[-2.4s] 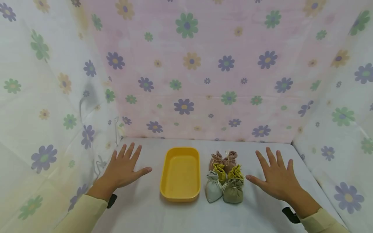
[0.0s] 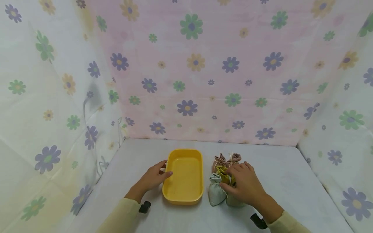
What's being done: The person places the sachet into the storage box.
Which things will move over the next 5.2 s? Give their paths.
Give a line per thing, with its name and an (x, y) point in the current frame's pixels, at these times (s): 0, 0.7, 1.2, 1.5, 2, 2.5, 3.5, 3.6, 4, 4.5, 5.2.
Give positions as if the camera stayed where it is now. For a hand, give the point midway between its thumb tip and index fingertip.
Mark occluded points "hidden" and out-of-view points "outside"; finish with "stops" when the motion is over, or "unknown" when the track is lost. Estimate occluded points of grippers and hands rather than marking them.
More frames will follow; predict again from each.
pale blue-grey sachet: (216, 193) (216, 193) (216, 193) (216, 192) (216, 186) (214, 180) (197, 166) (195, 166) (188, 164) (183, 162) (178, 162)
right hand: (218, 179) (211, 179) (212, 180) (213, 180) (213, 175) (210, 169) (195, 155) (192, 155) (185, 153) (180, 152) (175, 153)

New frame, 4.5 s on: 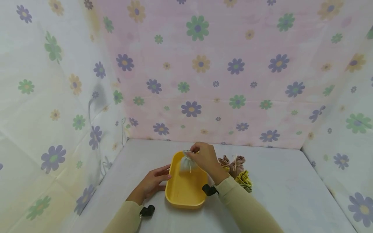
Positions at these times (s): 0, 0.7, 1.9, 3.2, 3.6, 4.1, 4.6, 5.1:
right hand: (184, 153) (179, 154) (182, 156) (202, 165) (208, 170) (221, 178) (228, 184) (231, 187)

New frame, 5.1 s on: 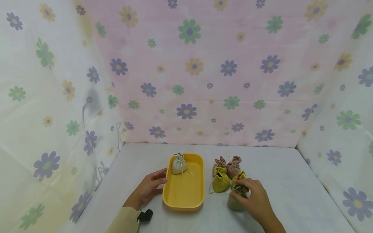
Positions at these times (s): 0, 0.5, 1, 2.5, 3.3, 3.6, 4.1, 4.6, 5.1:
olive green sachet: (236, 201) (237, 200) (238, 199) (222, 189) (213, 183) (210, 181) (204, 176) (199, 170) (194, 165)
right hand: (228, 187) (231, 186) (232, 187) (222, 181) (213, 175) (211, 172) (204, 166) (199, 162) (194, 157)

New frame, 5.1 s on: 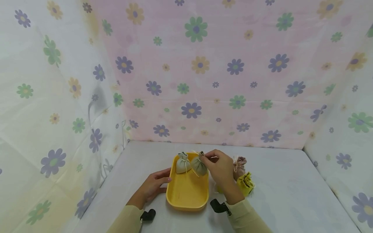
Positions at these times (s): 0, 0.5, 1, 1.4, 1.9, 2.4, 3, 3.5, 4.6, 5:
olive green sachet: (199, 166) (198, 167) (198, 171) stops
right hand: (198, 157) (196, 156) (195, 159) (195, 160) (196, 159) (202, 163) (216, 171) (220, 173) stops

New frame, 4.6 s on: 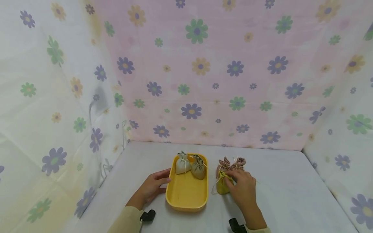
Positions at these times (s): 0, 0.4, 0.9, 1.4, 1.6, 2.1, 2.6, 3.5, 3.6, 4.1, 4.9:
yellow sachet: (223, 184) (223, 185) (223, 184) (221, 182) (221, 180) (220, 176) (215, 175) (199, 173) (198, 173) (192, 173) (186, 175)
right hand: (221, 176) (222, 175) (222, 174) (221, 172) (221, 170) (220, 167) (214, 165) (198, 163) (197, 163) (189, 163) (182, 164)

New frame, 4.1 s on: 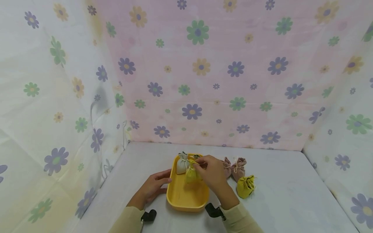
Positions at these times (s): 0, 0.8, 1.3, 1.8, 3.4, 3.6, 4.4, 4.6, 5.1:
yellow sachet: (193, 173) (187, 175) stops
right hand: (190, 163) (183, 164) (181, 166) (181, 167) (201, 172) (207, 173) (227, 179) (231, 181) (240, 181)

